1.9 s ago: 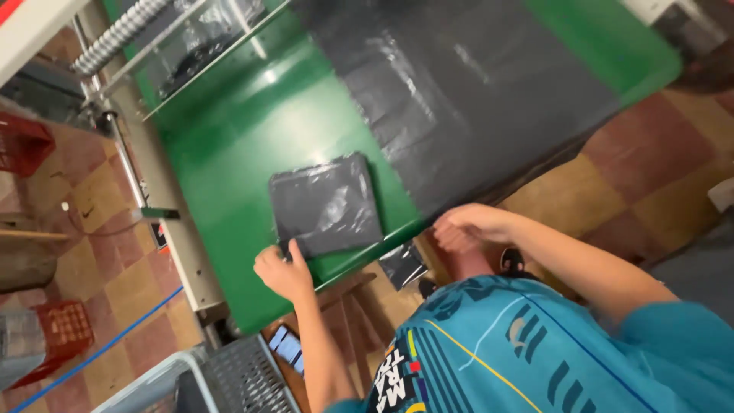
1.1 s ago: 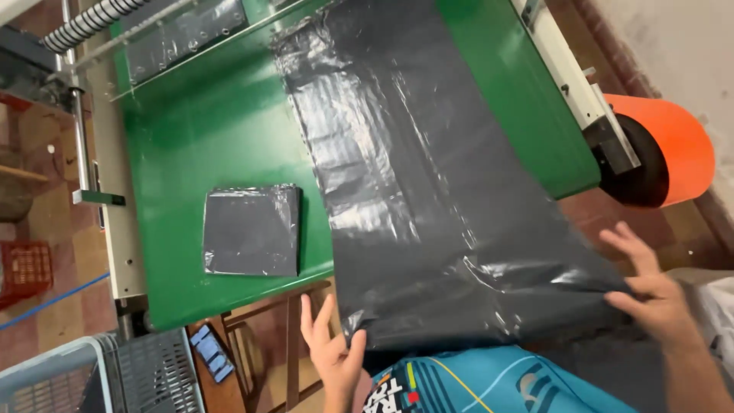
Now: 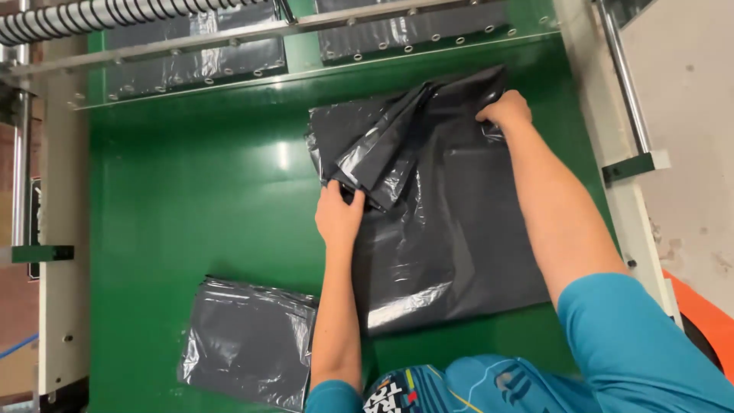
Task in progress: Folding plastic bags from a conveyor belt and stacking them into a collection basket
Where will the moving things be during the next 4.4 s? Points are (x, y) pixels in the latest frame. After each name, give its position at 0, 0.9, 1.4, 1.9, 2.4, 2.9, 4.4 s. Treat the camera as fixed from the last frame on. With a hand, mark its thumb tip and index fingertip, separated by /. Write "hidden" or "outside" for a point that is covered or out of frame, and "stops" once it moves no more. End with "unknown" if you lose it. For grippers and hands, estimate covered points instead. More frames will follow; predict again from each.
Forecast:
black plastic bag: (442, 206) (427, 273) (429, 308) (502, 363) (536, 370) (291, 389) outside
left hand: (356, 192)/(339, 184) (311, 228)/(359, 224) (389, 382)/(384, 359) (471, 316)/(472, 340) (474, 334)/(470, 330) outside outside
right hand: (478, 119)/(509, 100) (529, 268)/(530, 274) (498, 366)/(485, 331) outside/(515, 408) (553, 400)/(544, 381) outside/(338, 394) outside

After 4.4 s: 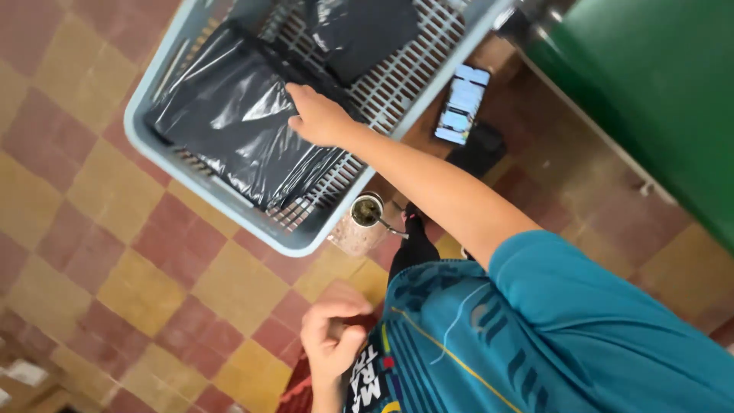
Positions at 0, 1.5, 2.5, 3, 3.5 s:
black plastic bag: (243, 120) outside stops
left hand: (359, 334)/(359, 317) outside outside outside outside
right hand: (290, 122)/(288, 89) outside outside outside outside

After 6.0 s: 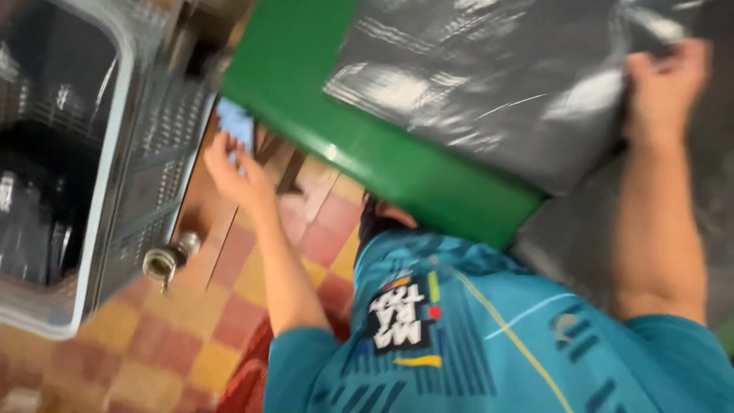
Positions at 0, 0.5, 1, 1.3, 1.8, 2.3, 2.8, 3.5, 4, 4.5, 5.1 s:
black plastic bag: (493, 80) (458, 14) (444, 40) (429, 59) (430, 62) (429, 87) (369, 105) (330, 97) stops
black plastic bag: (705, 195) (705, 195) (705, 195) (705, 195) (705, 195) (705, 195) (705, 195) outside outside outside outside
left hand: (241, 153)/(227, 127) (429, 38)/(421, 18) outside outside (362, 123)/(378, 76) (424, 155)/(410, 157) (403, 94)/(384, 83) (649, 121)/(650, 106) outside outside outside
right hand: (636, 53)/(664, 41) (646, 7)/(674, 8) unknown

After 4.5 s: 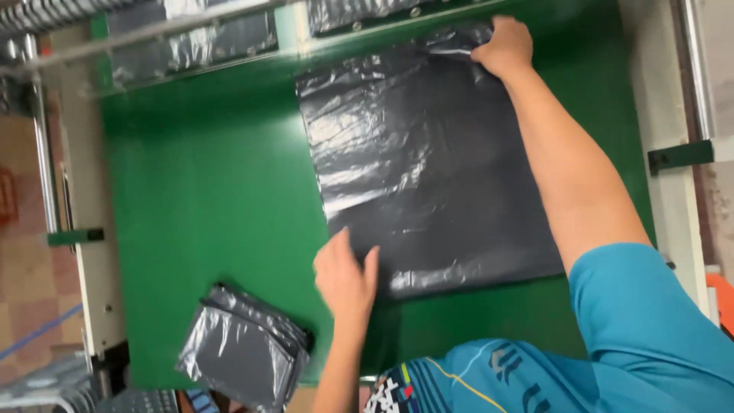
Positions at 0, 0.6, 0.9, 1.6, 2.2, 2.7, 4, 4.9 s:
black plastic bag: (427, 166) (418, 244) (417, 241) (429, 314) (498, 327) outside outside outside
left hand: (374, 256)/(344, 234) (313, 225)/(294, 213) (368, 221)/(361, 203) (370, 368)/(362, 361) (420, 290)/(429, 316) outside outside outside
right hand: (469, 61)/(485, 45) (526, 261)/(515, 255) (446, 184)/(434, 163) (425, 373)/(419, 341) (525, 364)/(518, 375) (504, 392)/(512, 375) outside outside

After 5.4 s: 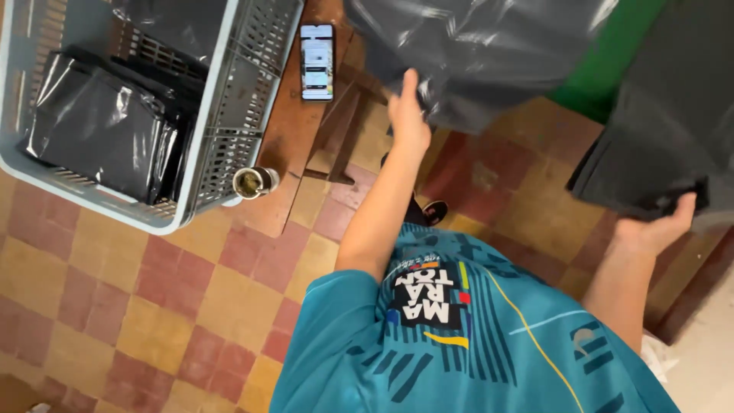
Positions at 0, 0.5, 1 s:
black plastic bag: (476, 52) (516, 50) outside
black plastic bag: (671, 120) (720, 81) outside
left hand: (408, 75)/(411, 72) (426, 92)/(419, 93) (501, 123)/(476, 105)
right hand: (690, 192)/(676, 171) (692, 99)/outside (619, 144)/(627, 133)

